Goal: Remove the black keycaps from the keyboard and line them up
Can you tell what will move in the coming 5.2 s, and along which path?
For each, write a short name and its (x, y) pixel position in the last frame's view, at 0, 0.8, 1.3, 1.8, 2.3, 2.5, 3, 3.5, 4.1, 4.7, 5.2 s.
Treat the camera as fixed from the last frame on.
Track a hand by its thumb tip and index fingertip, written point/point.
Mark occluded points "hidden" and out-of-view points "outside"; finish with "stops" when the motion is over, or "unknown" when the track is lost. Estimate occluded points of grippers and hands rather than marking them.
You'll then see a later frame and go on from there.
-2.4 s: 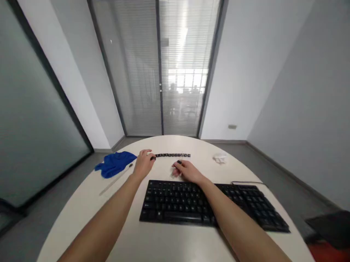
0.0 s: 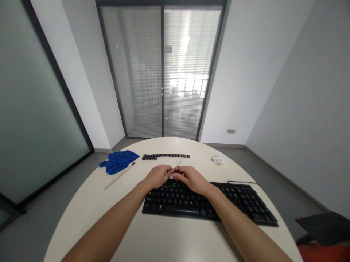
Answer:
wire keycap puller with black grip: (177, 170) (176, 170) (178, 167) (182, 163) stops
black keycap: hidden hidden (175, 177) (176, 173) (176, 172) (176, 172) (179, 172) (167, 154) (160, 157) stops
left hand: (172, 172)/(170, 176) (170, 170)/(171, 171) (170, 175)/(172, 175) (174, 177)/(174, 175) (174, 176)/(174, 171) (174, 176)/(176, 173) (176, 178)/(179, 177) (167, 156)/(168, 154) (160, 160)/(161, 158) stops
right hand: (173, 175)/(171, 178) (173, 173)/(173, 179) (175, 170)/(176, 178) (178, 163)/(174, 168) stops

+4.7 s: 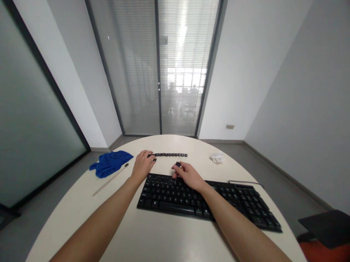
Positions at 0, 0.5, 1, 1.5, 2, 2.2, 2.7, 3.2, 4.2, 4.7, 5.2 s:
left hand: (155, 161)/(157, 159) (155, 160)/(155, 159) (154, 159)/(155, 157) (154, 159)/(155, 157) (154, 159)/(155, 157) (154, 159)/(155, 155) (153, 160)/(156, 156) (168, 178)/(170, 175) (174, 183)/(174, 178) (175, 177)/(177, 175) (174, 177)/(176, 174)
right hand: (173, 166)/(173, 170) (173, 166)/(173, 170) (174, 166)/(173, 171) (173, 166)/(173, 170) (173, 166)/(173, 170) (174, 166)/(173, 170) (175, 164)/(173, 170) (173, 167)/(173, 173) (175, 171)/(175, 179) (179, 163)/(175, 167) (178, 163)/(175, 168)

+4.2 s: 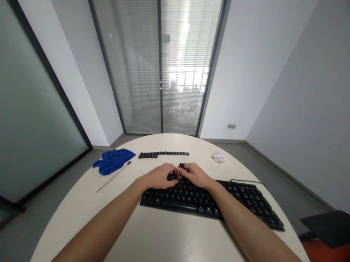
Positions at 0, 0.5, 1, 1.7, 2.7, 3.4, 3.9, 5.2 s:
wire keycap puller with black grip: (182, 166) (185, 160) (186, 160) (186, 160) stops
black keycap: (179, 178) (178, 172) (177, 171) (178, 173) (178, 174) (165, 144) (160, 155) (159, 155)
left hand: (177, 181)/(177, 176) (178, 175)/(179, 173) (177, 174)/(178, 171) (177, 175)/(181, 173) (178, 176)/(182, 175) (164, 146)/(165, 143) (160, 157)/(161, 156) (160, 156)/(161, 152)
right hand: (178, 169)/(177, 177) (181, 161)/(177, 164) (181, 161)/(178, 166) (181, 161)/(179, 167) stops

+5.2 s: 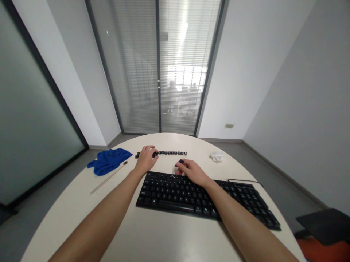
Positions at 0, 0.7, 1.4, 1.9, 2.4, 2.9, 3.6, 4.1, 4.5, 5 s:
wire keycap puller with black grip: (182, 162) (180, 165) (182, 171) (180, 174) (183, 170) (185, 167) (188, 166) stops
black keycap: hidden hidden hidden hidden (181, 182) (181, 179) (177, 174) stops
left hand: (157, 156)/(158, 152) (172, 171)/(171, 175) (175, 177)/(176, 177) (174, 181)/(177, 176) (176, 184)/(177, 177) (177, 185)/(178, 177) (176, 177)/(178, 173) (177, 178)/(178, 173) (176, 177)/(180, 171) (176, 176)/(182, 173)
right hand: (177, 163)/(176, 169) (177, 167)/(177, 173) (179, 176)/(183, 182) (178, 180)/(184, 185) (179, 175)/(183, 180) (181, 171)/(181, 178) (182, 169)/(179, 174) (182, 170)/(178, 173) (182, 169)/(178, 169) (182, 168)/(179, 166)

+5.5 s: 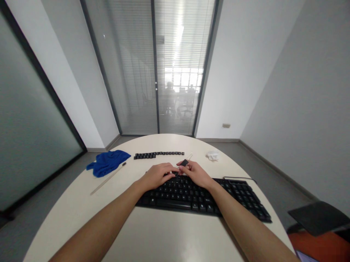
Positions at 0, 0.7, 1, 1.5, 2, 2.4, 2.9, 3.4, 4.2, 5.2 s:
wire keycap puller with black grip: (185, 163) (183, 165) (183, 165) (183, 165) (183, 165) (183, 164) (183, 165) (183, 165) (185, 163) (184, 173)
black keycap: (177, 174) (176, 172) (168, 142) (158, 154) stops
left hand: (174, 175)/(180, 172) (175, 174)/(179, 172) (168, 145)/(169, 141) (159, 154)/(159, 152) (158, 158)/(158, 155) (158, 157)/(158, 155) (158, 157)/(158, 155) (158, 157)/(158, 155) (156, 153)/(156, 150) (178, 183)/(182, 177)
right hand: (179, 166)/(178, 165) (178, 169)/(177, 169) (178, 169)/(176, 168) (177, 168)/(176, 168) (178, 168)/(176, 168) (178, 169)/(176, 169) (178, 169)/(176, 169) (178, 169)/(176, 169) (180, 165)/(178, 168) (181, 178)/(186, 180)

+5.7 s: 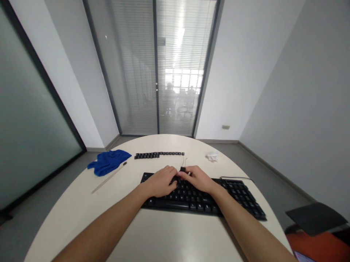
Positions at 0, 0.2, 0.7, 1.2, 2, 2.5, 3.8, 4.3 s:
black keyboard: (200, 196) (200, 196) (201, 196) (195, 194) stops
wire keycap puller with black grip: (183, 170) (182, 169) (185, 166) (188, 161) (188, 161) stops
black keycap: hidden hidden (181, 179) (181, 174) stops
left hand: (176, 182)/(178, 179) (176, 182)/(179, 178) (179, 183)/(180, 177) (177, 183)/(174, 178) (178, 174)/(179, 172) (178, 175)/(181, 169) (179, 175)/(182, 173) (178, 176)/(182, 172)
right hand: (179, 173)/(182, 181) (179, 172)/(181, 180) (181, 168)/(182, 177) (184, 163)/(182, 169) (182, 162)/(178, 166) (182, 163)/(179, 170) (181, 165)/(180, 171) (181, 165)/(178, 168)

